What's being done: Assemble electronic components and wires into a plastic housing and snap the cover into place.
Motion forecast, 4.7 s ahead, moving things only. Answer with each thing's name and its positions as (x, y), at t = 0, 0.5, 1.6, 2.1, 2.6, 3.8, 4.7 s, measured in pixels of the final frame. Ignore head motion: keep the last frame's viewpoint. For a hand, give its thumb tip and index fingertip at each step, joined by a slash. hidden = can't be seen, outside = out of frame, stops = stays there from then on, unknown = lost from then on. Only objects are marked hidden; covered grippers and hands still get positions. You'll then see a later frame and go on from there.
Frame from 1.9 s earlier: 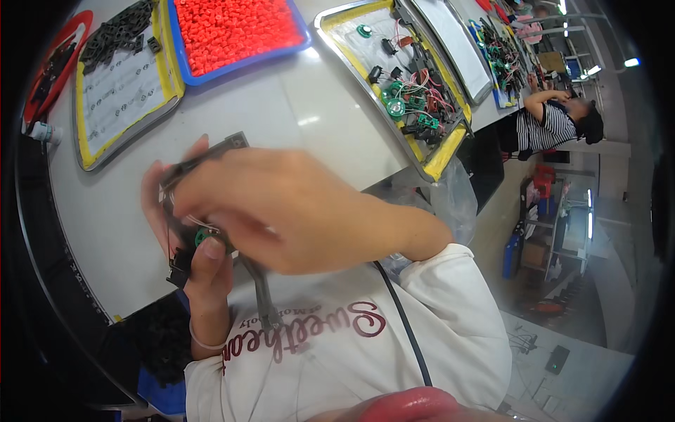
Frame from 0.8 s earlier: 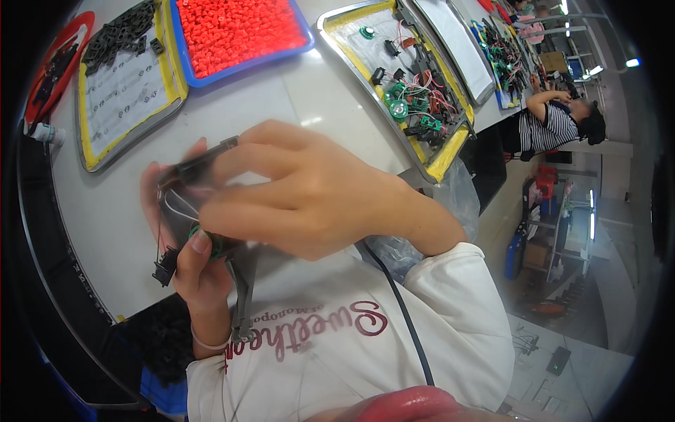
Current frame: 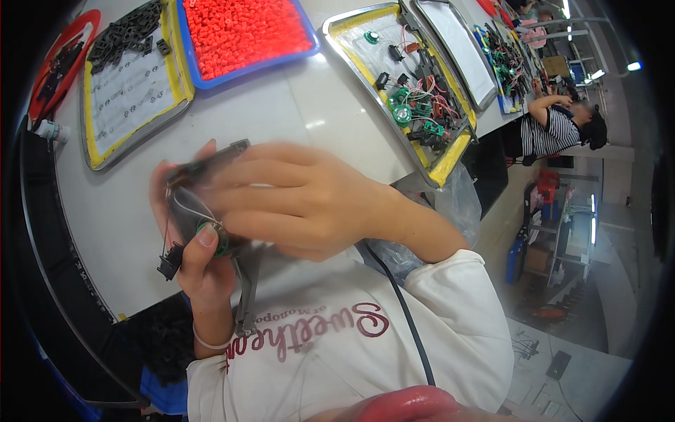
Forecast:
dark gray plastic housing with long arm and green speaker: (200, 211) (200, 208) (225, 209) (232, 201) (222, 210) (212, 216) (221, 211)
small black module with red and black wires: (171, 262) (171, 258) (200, 256) (211, 248) (218, 260) (212, 260) (220, 253)
left hand: (206, 232)/(169, 153) (209, 229)/(171, 151) (239, 228)/(183, 145) (253, 201)/(190, 143) (234, 212)/(183, 147) (228, 216)/(174, 152) (222, 196)/(192, 144)
right hand: (260, 234)/(237, 219) (259, 228)/(243, 209) (284, 177)/(262, 171) (325, 145)/(308, 138) (271, 186)/(248, 179) (238, 188)/(203, 184) (274, 195)/(223, 192)

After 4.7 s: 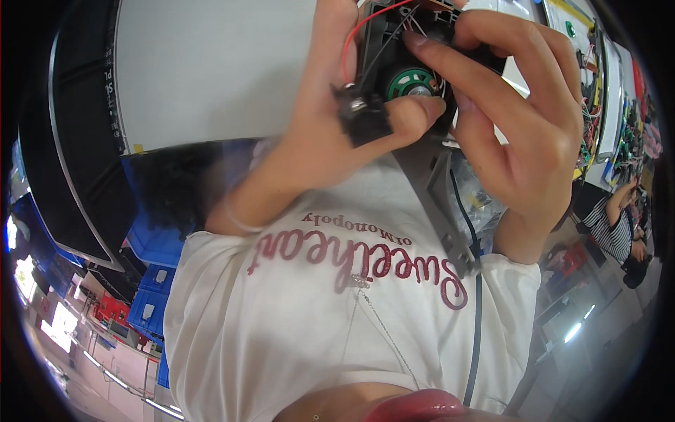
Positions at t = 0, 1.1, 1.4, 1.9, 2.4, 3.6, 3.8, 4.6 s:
dark gray plastic housing with long arm and green speaker: (406, 63) (415, 50) (407, 59) (414, 76) (414, 92) (446, 91) (441, 93) (429, 92)
small black module with red and black wires: (364, 116) (467, 79) (502, 38) (510, 52) (483, 72) (502, 75) (507, 80) (494, 74)
left hand: (512, 53)/outside (466, 63)/outside (441, 73)/outside (437, 105)/outside (470, 160)/outside (453, 151)/outside (445, 145)/outside (436, 140)/(424, 2)
right hand: (480, 97)/(430, 43) (496, 96)/(491, 63) (491, 51)/(514, 4) (479, 67)/(497, 33) (478, 97)/(481, 70) (440, 66)/outside (444, 66)/outside (444, 84)/outside

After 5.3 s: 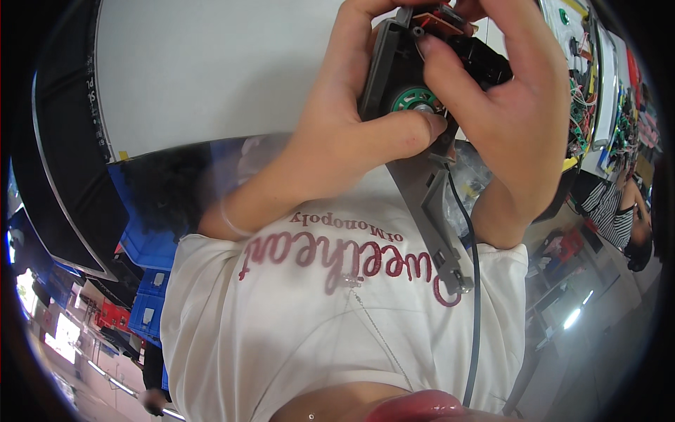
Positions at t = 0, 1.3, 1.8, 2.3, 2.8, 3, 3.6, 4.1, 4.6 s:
dark gray plastic housing with long arm and green speaker: (416, 82) hidden hidden (392, 49) (421, 51) (383, 46) (437, 69) (428, 39) (449, 32)
small black module with red and black wires: hidden hidden hidden (451, 21) (458, 7) outside (453, 24) hidden hidden
right hand: (464, 64)/outside (474, 148)/(446, 80) (468, 140)/(446, 71) (546, 205)/(537, 186) (428, 125)/(432, 124) (438, 120)/(447, 117) (427, 100)/(433, 95) (421, 78)/(428, 76) (420, 98)/(425, 91)

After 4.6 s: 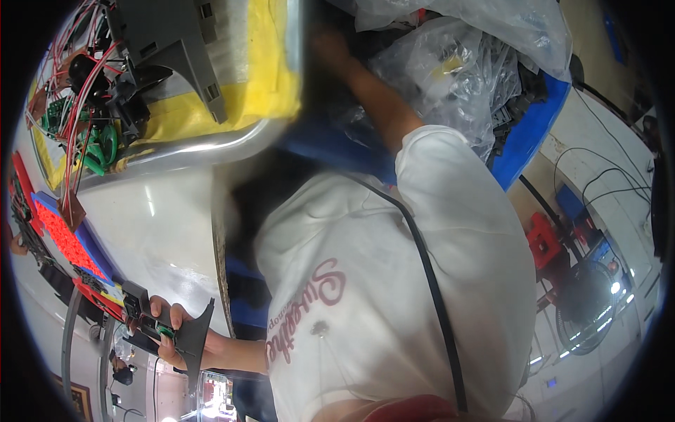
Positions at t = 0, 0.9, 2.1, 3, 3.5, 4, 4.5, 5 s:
dark gray plastic housing with long arm and green speaker: (158, 327) (161, 321) (190, 332) (187, 341) (169, 325) (171, 329) (174, 327) (168, 313)
small black module with red and black wires: hidden hidden (170, 319) (165, 336) hidden hidden hidden (148, 317)
dark gray plastic cover: hidden hidden (168, 282) (180, 288) (162, 351) (169, 353) (168, 337) (132, 331)
left hand: (169, 340)/(126, 313) (172, 340)/(128, 308) (197, 346)/(162, 321) (193, 352)/(156, 327) (185, 335)/(146, 305) (184, 341)/(140, 314) (190, 337)/(140, 324) (172, 335)/(141, 290)
right hand: (316, 54)/(311, 41) (315, 79)/(310, 69) (194, 286)/(125, 259) (188, 278)/(158, 295) (194, 367)/(127, 361) (222, 370)/(155, 360) (218, 354)/(150, 346) (164, 367)/(94, 307)

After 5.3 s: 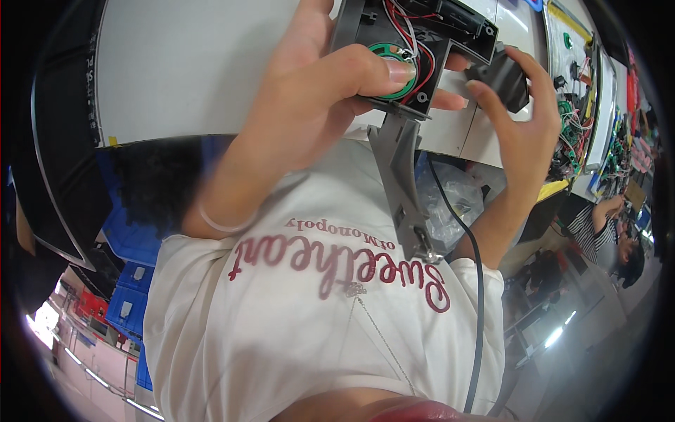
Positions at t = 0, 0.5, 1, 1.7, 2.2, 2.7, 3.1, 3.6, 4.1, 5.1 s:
dark gray plastic housing with long arm and green speaker: (395, 53) (380, 73) (370, 92) (373, 93) (384, 100) (381, 109) (391, 104) (387, 100) (394, 109) (351, 86)
small black module with red and black wires: (462, 21) (454, 59) (415, 76) (418, 74) hidden hidden hidden hidden hidden hidden
dark gray plastic cover: (502, 79) (489, 94) (489, 94) (492, 81) (363, 107) (379, 105) (381, 104) (363, 94) (381, 97) (388, 76)
left hand: (413, 81)/outside (428, 98)/(374, 3) (357, 132)/(366, 105) (341, 144)/(369, 118) (362, 136)/(366, 120) (367, 135)/(376, 124) (353, 131)/(375, 130) (343, 167)/(345, 135) (357, 146)/(371, 115) (223, 154)/(156, 19)
right hand: (479, 81)/(516, 52) (425, 98)/(460, 20) (414, 97)/(423, 55) (473, 87)/(507, 45) (369, 149)/(374, 46) (384, 177)/(389, 80) (383, 174)/(394, 78) (387, 122)/(384, 76) (398, 123)/(397, 71) (428, 124)/(423, 56)

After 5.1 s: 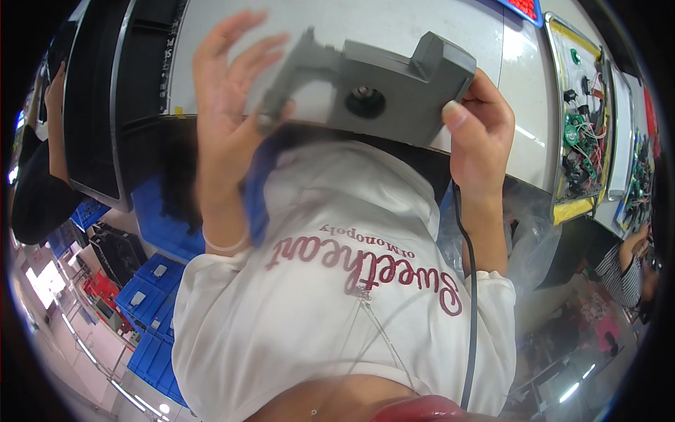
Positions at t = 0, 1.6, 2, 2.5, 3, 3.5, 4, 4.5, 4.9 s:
dark gray plastic housing with long arm and green speaker: (385, 95) (103, 162) stops
gray L-shaped plastic housing shell: hidden hidden hidden (235, 185) (400, 47) (394, 47) stops
left hand: (290, 100)/(249, 13) (126, 204)/(122, 191) (223, 100)/(223, 94) (231, 191)/(230, 177) (345, 61)/(395, 55) outside outside outside outside
right hand: (441, 109)/(435, 61) (440, 86)/(427, 68) (430, 94)/(420, 81) (423, 95)/(409, 82) (483, 103)/(473, 89) outside outside outside outside

